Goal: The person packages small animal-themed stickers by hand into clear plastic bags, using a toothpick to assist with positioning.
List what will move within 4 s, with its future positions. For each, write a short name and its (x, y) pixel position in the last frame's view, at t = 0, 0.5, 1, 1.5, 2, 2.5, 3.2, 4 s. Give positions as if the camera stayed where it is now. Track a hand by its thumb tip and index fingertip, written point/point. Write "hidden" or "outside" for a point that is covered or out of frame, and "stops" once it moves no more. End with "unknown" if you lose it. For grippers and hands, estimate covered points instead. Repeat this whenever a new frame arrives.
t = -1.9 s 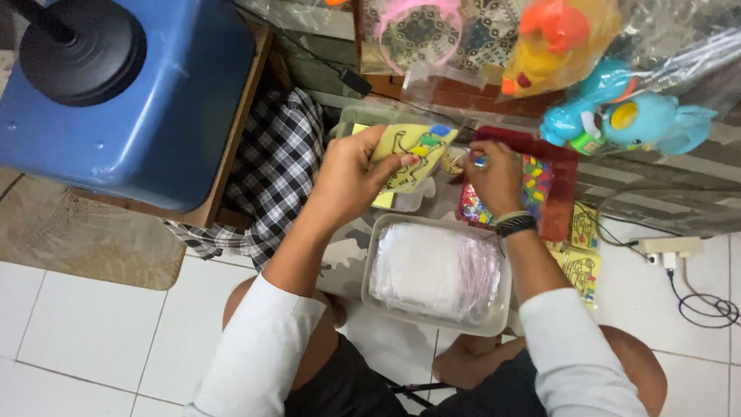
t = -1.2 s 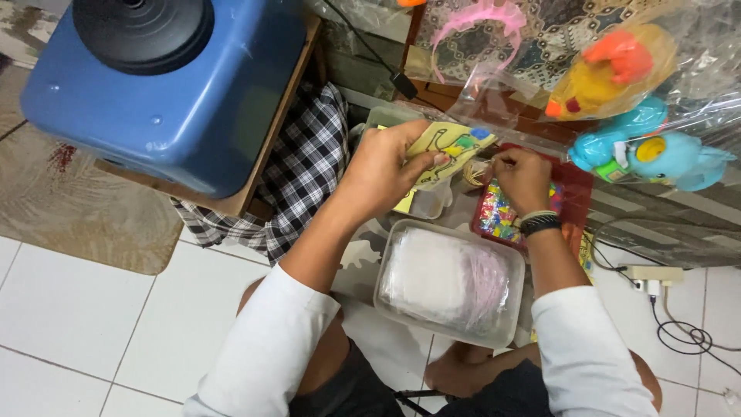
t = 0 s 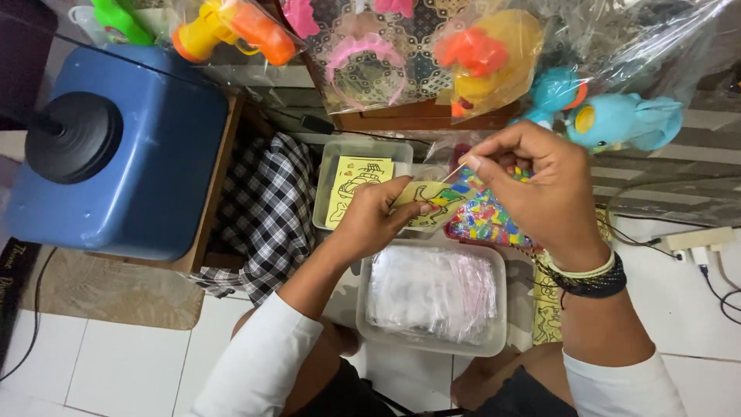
clear bag with yellow animal sticker card: (433, 203) (424, 202) (424, 204) (423, 206) (422, 204) (421, 203) (428, 203) (411, 195)
left hand: (428, 211)/(421, 206) (420, 210)/(421, 204) (418, 212)/(422, 210) (422, 217)/(427, 185) (409, 189)/(416, 184) (405, 184)/(404, 168) (419, 203)/(413, 157) (397, 184)/(396, 161)
right hand: (472, 165)/(480, 158) (448, 173)/(444, 156) (451, 195)/(449, 161) (454, 198)/(457, 192) (448, 203)/(454, 199) (448, 191)/(448, 187) (460, 161)/(463, 179) (434, 181)/(437, 158)

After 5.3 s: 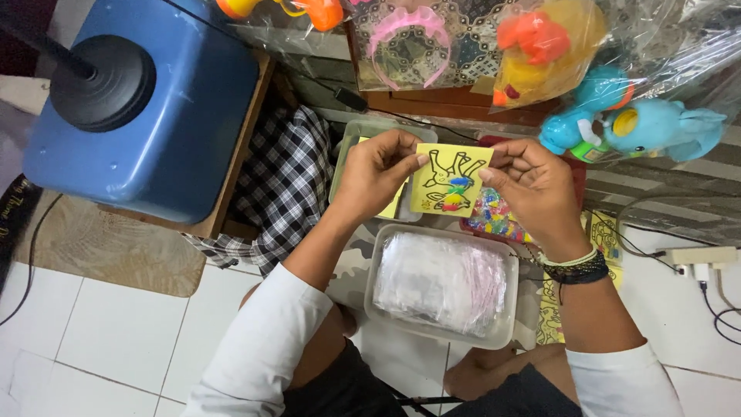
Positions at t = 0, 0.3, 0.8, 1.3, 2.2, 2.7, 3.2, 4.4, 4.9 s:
clear bag with yellow animal sticker card: (449, 180) (464, 178) (696, 218) (637, 318) (610, 318) (614, 322) stops
left hand: (422, 159)/(422, 152) (427, 163)/(422, 153) (414, 198)/(418, 181) (387, 198)/(389, 190) (397, 211)/(398, 204) (403, 217)/(405, 204) (407, 241)/(416, 229) (428, 259)/(433, 259) (427, 261)/(432, 259)
right hand: (483, 173)/(494, 153) (493, 163)/(501, 147) (700, 216)/(722, 211) (619, 316)/(618, 309) (559, 339)/(577, 328) (550, 328)/(543, 328) (727, 278)/(726, 285) (479, 272)/(475, 240) (480, 269)/(473, 253)

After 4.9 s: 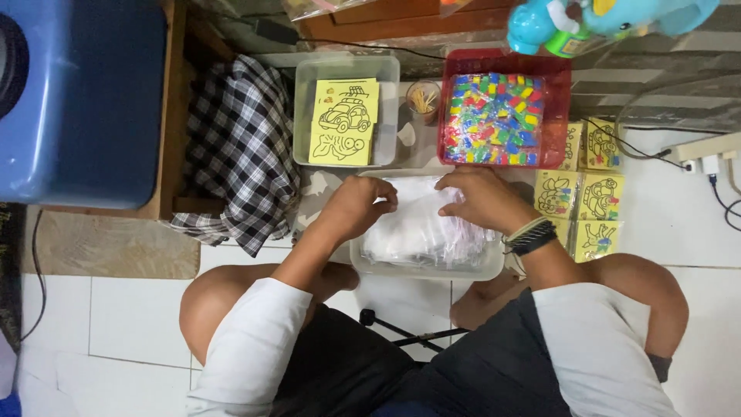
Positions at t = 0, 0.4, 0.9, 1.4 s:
empty clear plastic bag: (417, 204) (423, 196) (435, 202) (443, 178)
left hand: (389, 207)/(395, 205) (391, 189)/(393, 185) (438, 225)/(440, 191) (432, 192)/(434, 188)
right hand: (447, 207)/(440, 192) (457, 183)/(450, 175) (449, 180)/(446, 176) (456, 186)/(458, 161)

